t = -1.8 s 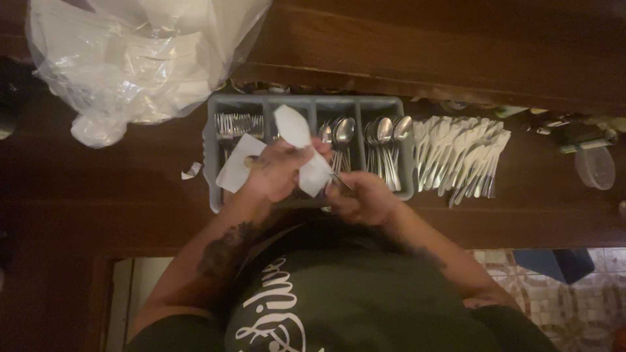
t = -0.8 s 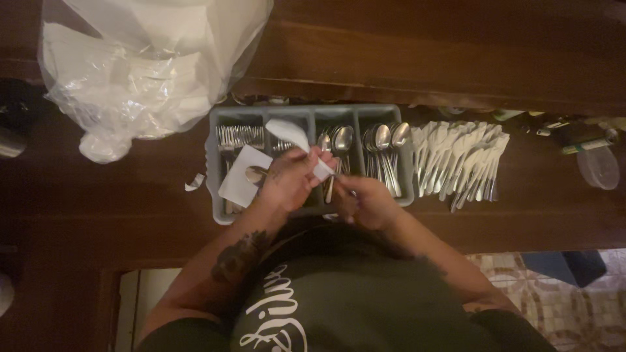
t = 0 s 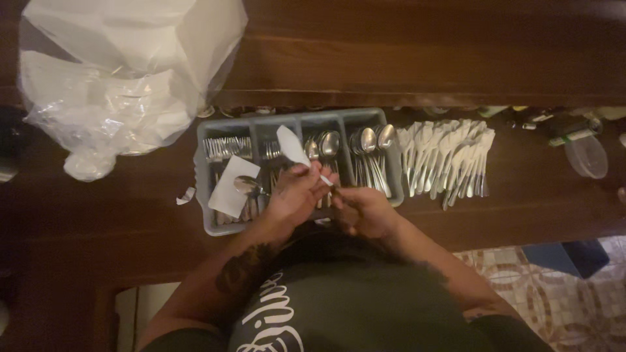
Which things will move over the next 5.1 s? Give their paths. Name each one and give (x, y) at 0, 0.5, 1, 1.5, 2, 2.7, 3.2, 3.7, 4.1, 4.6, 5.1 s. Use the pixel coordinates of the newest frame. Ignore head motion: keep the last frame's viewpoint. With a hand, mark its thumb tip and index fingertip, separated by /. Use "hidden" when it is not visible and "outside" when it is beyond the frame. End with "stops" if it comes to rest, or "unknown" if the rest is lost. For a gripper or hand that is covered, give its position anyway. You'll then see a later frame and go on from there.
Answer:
napkin-wrapped fork: (313, 169) (329, 171) (344, 166) (437, 167) (435, 160) hidden hidden hidden hidden hidden hidden
metal fork: hidden hidden hidden hidden hidden hidden hidden (283, 152) (284, 166) (271, 184) (275, 174)
left hand: (313, 169)/(316, 169) (332, 169)/(336, 173) (358, 178)/(365, 178) (338, 190)/(333, 175) (274, 197)/(277, 183) (261, 148)/(257, 138) (288, 135)/(287, 133) (275, 126)/(281, 117) (250, 122)/(249, 115) (226, 146)/(225, 137) (214, 182)/(211, 178)
right hand: (337, 195)/(336, 205) (355, 194)/(352, 206) (367, 193)/(369, 190) (425, 188)/(429, 190) (419, 183)/(428, 183) (331, 179)/(339, 175) (329, 173)/(336, 169) (339, 167)/(339, 157) (288, 165)/(281, 156) (272, 184)/(264, 179) (275, 198)/(279, 186)

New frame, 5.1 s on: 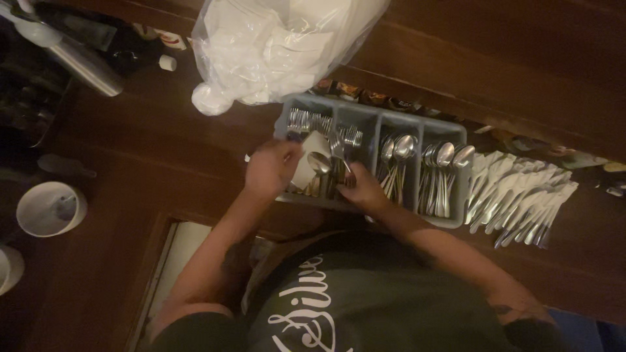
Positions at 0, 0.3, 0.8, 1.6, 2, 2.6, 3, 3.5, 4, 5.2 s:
white paper napkin: (309, 158) (310, 158) (310, 156) (309, 156) (317, 157) (345, 179) (345, 184) (347, 188) (354, 184) (351, 188)
metal fork: (345, 163) (351, 162) (353, 164) (350, 164) (362, 162) (382, 161) (377, 161) (376, 171) (378, 167) (380, 165)
left hand: (302, 152)/(298, 148) (299, 173)/(291, 172) (298, 170)/(292, 169) (292, 165)/(291, 165) (309, 175)/(304, 170) (328, 175)/(321, 156) (333, 189)/(335, 167) (286, 143)/(290, 140) (341, 181)/(347, 192) (339, 182)/(349, 177)
right hand: (338, 186)/(345, 176) (340, 182)/(347, 172) (344, 187)/(354, 179) (342, 187)/(348, 179) (345, 180)/(352, 178) (356, 180)/(368, 176) (354, 185)/(366, 174) (353, 189)/(352, 181) stops

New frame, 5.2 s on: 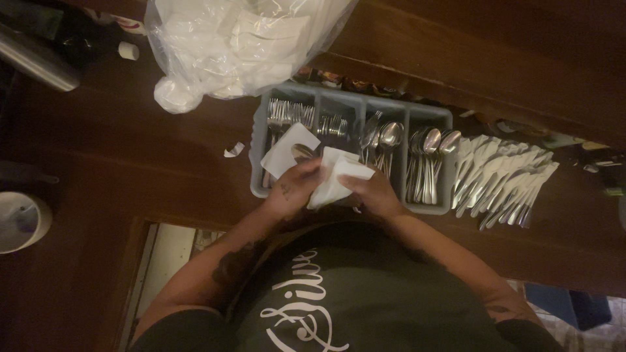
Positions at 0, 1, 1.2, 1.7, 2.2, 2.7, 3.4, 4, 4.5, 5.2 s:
white paper napkin: (337, 178) (340, 176) (338, 179) (337, 178) (334, 170) (338, 185) (331, 167) (338, 181) (334, 175) (315, 151)
metal fork: (366, 153) (365, 153) (362, 157) (361, 156) (372, 153) (359, 159) (363, 161) (369, 160) (363, 162) (389, 151)
left hand: (325, 172)/(335, 166) (280, 145)/(281, 136) (313, 175)/(318, 162) (326, 173)/(337, 159) (311, 166)/(315, 150) (300, 160)/(297, 137) (303, 157)/(301, 134) (290, 146)/(291, 133) (323, 163)/(334, 154) (295, 151)/(288, 124)
right hand: (343, 178)/(339, 169) (344, 176)/(340, 171) (343, 179)/(339, 170) (344, 177)/(340, 166) (351, 167)/(348, 168) (339, 187)/(339, 176) (341, 181)/(344, 152) (349, 177)/(355, 146) (344, 181)/(349, 148) (377, 159)/(380, 144)

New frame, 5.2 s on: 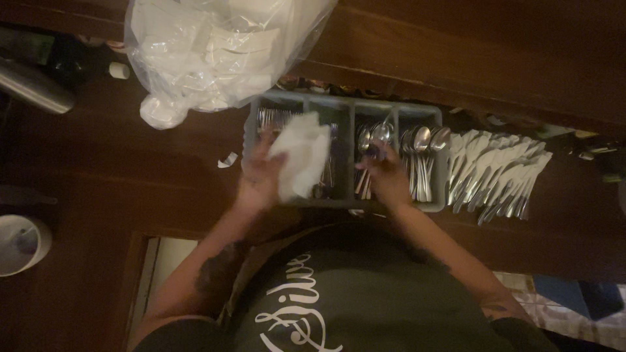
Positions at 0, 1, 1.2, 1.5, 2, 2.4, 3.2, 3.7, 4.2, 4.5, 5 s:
white paper napkin: (302, 155) (305, 162) (309, 166) (321, 181) (331, 177) (327, 184) (345, 180) (363, 189) (361, 188) (354, 185) (335, 147)
metal fork: (377, 150) (337, 182) (337, 196) (346, 197) (344, 196) (346, 198) (358, 197) (358, 202) (358, 208) (358, 212) (350, 174)
left hand: (283, 157)/(274, 131) (303, 142)/(315, 141) (317, 146)/(322, 140) (345, 163)/(349, 135) (339, 164)/(344, 110) (342, 164)/(346, 106) (334, 174)/(342, 161) (354, 208)/(356, 197) (348, 214)/(351, 201) (357, 171)/(352, 178) (326, 127)/(334, 133)
right hand: (365, 159)/(368, 143) (346, 193)/(331, 181) (339, 198)/(331, 189) (357, 167)/(373, 144) (359, 184)/(352, 185) (362, 194)/(345, 173) (370, 163)/(375, 160) (372, 173)/(381, 163) (370, 177)/(370, 163) (362, 184)/(366, 157) (355, 187)/(347, 196)

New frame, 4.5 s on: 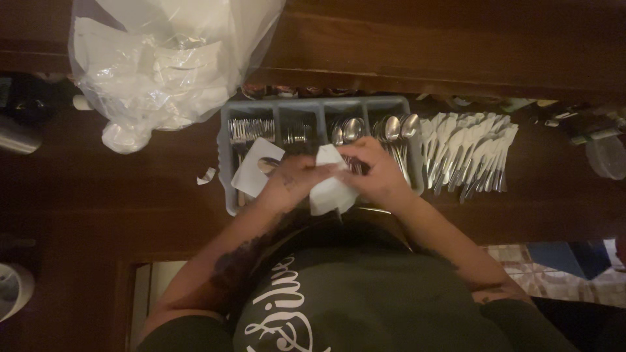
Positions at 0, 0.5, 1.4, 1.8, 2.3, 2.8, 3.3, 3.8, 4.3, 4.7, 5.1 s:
white paper napkin: (332, 182) (309, 146) (310, 152) (309, 150) (313, 151) (315, 155) (310, 155) (308, 147) (305, 141) (316, 140) (323, 142)
metal fork: (338, 207) (328, 171) (330, 172) (336, 167) (336, 170) (339, 169) (342, 179) (338, 173) (342, 171) (344, 174) (349, 177)
left hand: (333, 167)/(330, 175) (297, 128)/(306, 132) (304, 136)/(313, 140) (305, 137)/(311, 133) (312, 144)/(318, 143) (309, 150)/(319, 136) (318, 161)/(323, 153) (320, 153)/(323, 153) (322, 152)/(326, 153) (332, 156)/(336, 159) (343, 164)/(346, 165)
right hand: (339, 180)/(340, 153) (334, 183)/(329, 193) (332, 184)/(315, 152) (341, 183)/(335, 164) (343, 179)/(345, 193) (351, 172)/(351, 188) (346, 189)/(349, 193) (350, 180)/(357, 198) (349, 186)/(348, 192) (356, 189)/(350, 200) (362, 194)/(357, 200)

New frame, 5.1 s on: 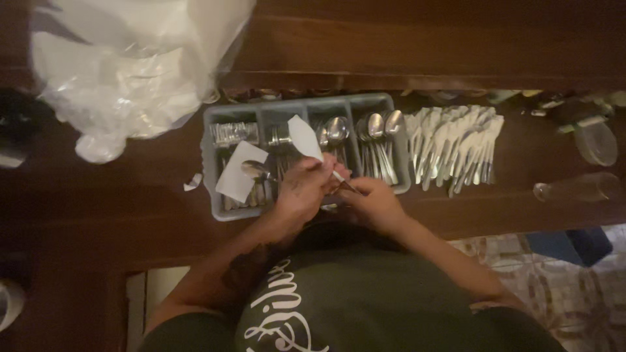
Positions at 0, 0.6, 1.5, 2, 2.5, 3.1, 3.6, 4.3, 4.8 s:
white paper napkin: (308, 143) (332, 144) (451, 142) hidden hidden hidden hidden hidden hidden
metal fork: (336, 176) (354, 175) (448, 165) hidden hidden hidden hidden hidden hidden
metal fork: hidden hidden hidden hidden hidden hidden (274, 116) (310, 151) (287, 158)
left hand: (329, 163)/(333, 165) (353, 170)/(361, 171) (289, 183)/(289, 166) (260, 181)/(250, 161) (264, 161)/(259, 138) (289, 116)/(287, 115) (285, 117)/(282, 113) (288, 119)/(287, 113) (242, 149)/(239, 142)
right hand: (350, 193)/(346, 199) (360, 189)/(362, 188) (446, 170)/(454, 170) (402, 157)/(418, 149) (336, 158)/(342, 154) (347, 155)/(351, 142) (344, 154)/(345, 136) (317, 163)/(310, 150) (284, 178)/(288, 168)

